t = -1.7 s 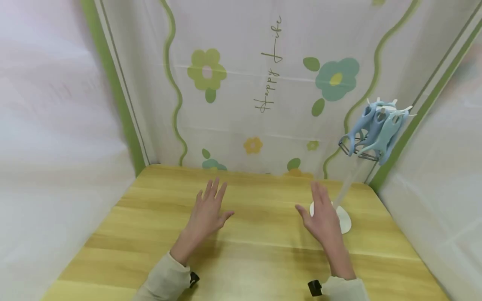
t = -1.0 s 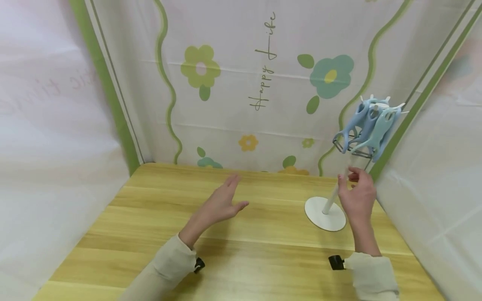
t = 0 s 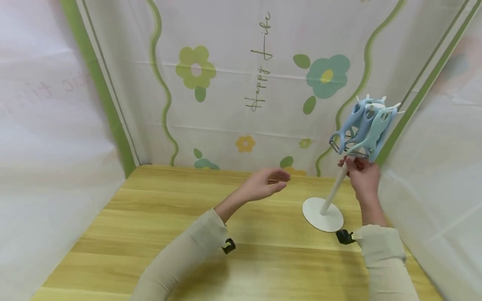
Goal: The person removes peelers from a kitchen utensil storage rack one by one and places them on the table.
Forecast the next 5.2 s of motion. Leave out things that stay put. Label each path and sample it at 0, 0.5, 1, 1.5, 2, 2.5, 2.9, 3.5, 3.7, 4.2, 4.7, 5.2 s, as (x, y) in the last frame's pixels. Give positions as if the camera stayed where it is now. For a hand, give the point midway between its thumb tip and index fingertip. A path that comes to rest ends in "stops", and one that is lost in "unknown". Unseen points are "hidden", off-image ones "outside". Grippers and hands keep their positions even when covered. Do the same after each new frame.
light blue peeler: (348, 125) (348, 125) (350, 125) (349, 125) (348, 120) (345, 117) (338, 123) (325, 135) (320, 141) (308, 156) (299, 171) (295, 183)
left hand: (290, 182) (332, 134) (353, 119) (355, 126) (351, 123) (350, 121) (344, 125) (330, 136) (326, 141) (313, 154) (304, 170) (300, 184)

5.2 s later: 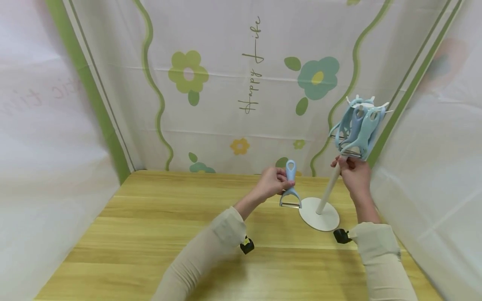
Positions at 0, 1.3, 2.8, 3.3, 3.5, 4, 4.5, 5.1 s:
light blue peeler: (290, 184) (284, 209) (282, 223) (282, 225) stops
left hand: (294, 184) (288, 208) (283, 225) (283, 224) (283, 223) (287, 209) (304, 200) (335, 181)

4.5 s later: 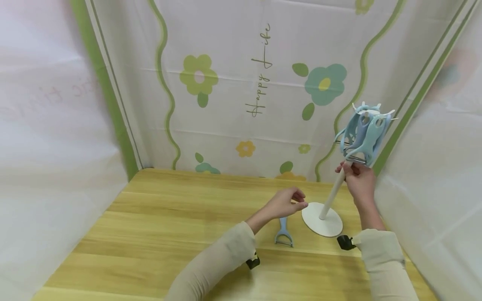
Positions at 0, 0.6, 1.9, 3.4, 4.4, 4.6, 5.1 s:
mint green peeler: (370, 140) (370, 140) (372, 142) (369, 145) (342, 156) (337, 159) (326, 167)
left hand: (308, 203) (339, 185) (374, 140) (375, 147) (348, 159) (343, 162) (330, 170)

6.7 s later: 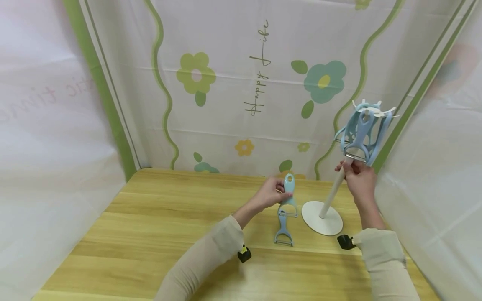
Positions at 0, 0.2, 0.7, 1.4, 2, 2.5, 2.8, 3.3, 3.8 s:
mint green peeler: (288, 196) (286, 198) (277, 204) (268, 214) (267, 222) stops
left hand: (292, 196) (289, 198) (281, 205) (270, 213) (269, 222) (266, 223) (266, 223) (266, 223) (265, 219)

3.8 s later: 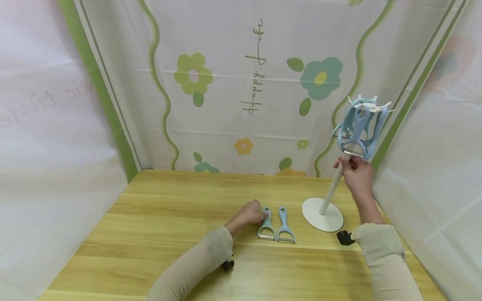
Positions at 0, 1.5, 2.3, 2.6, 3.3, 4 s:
left hand: (265, 217) (294, 189) (314, 174) (323, 169) (338, 150) (354, 132)

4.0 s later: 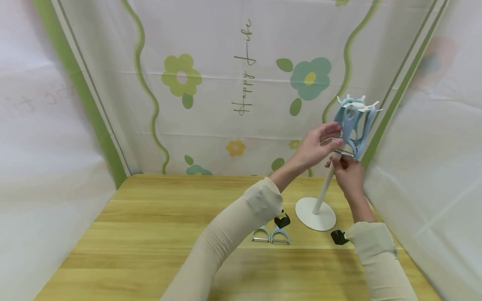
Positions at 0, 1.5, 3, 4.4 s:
light blue peeler: (346, 130) (349, 131) (317, 153) (285, 177)
left hand: (344, 132) (356, 127) (325, 153) (290, 177)

